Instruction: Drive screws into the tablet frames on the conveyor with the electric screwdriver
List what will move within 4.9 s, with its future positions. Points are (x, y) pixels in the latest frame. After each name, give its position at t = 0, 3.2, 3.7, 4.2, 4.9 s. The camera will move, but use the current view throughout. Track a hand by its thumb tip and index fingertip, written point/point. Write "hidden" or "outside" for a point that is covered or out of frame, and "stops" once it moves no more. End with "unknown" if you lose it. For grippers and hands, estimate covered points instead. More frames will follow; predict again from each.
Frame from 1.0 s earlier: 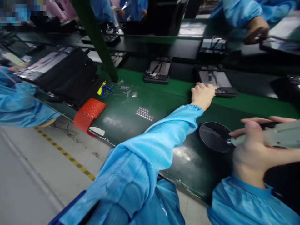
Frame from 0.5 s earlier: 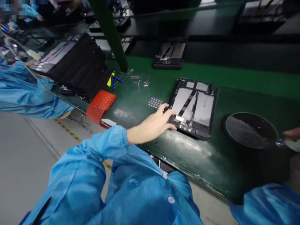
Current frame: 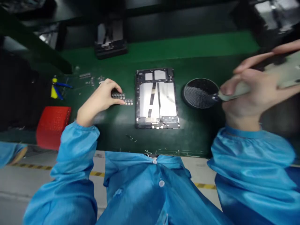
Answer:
left hand: (124, 101)/(122, 92) (144, 112)/(142, 106) (145, 112)/(142, 106) (142, 112)/(138, 104) (142, 112)/(137, 105)

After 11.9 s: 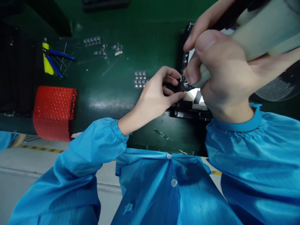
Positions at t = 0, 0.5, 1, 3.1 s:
pale green electric screwdriver: (255, 41) outside hidden (275, 86)
open tablet frame in black tray: (206, 72) (214, 74) (214, 74) (212, 76)
left hand: (185, 92)/(184, 80) (182, 94)/(174, 82) (187, 98)/(182, 87) (198, 105)/(195, 99)

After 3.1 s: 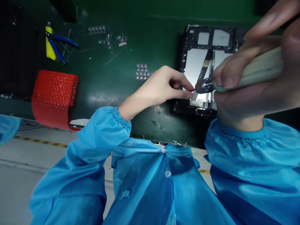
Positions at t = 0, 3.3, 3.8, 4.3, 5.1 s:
open tablet frame in black tray: (209, 70) (226, 71) (249, 39) outside outside
open tablet frame in black tray: outside outside outside outside (231, 49)
left hand: (194, 98)/(192, 93) (182, 92)/(186, 84) (190, 54)/(169, 40) outside (177, 93)/(188, 72)

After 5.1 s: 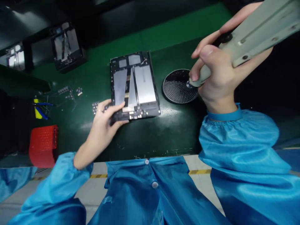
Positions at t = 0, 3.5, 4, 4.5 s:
pale green electric screwdriver: (253, 38) hidden hidden (176, 49)
open tablet frame in black tray: (135, 86) (123, 101) (123, 102) (130, 98)
left hand: (124, 118)/(125, 103) (128, 114)/(124, 106) (126, 114)/(121, 108) (123, 116)/(120, 110)

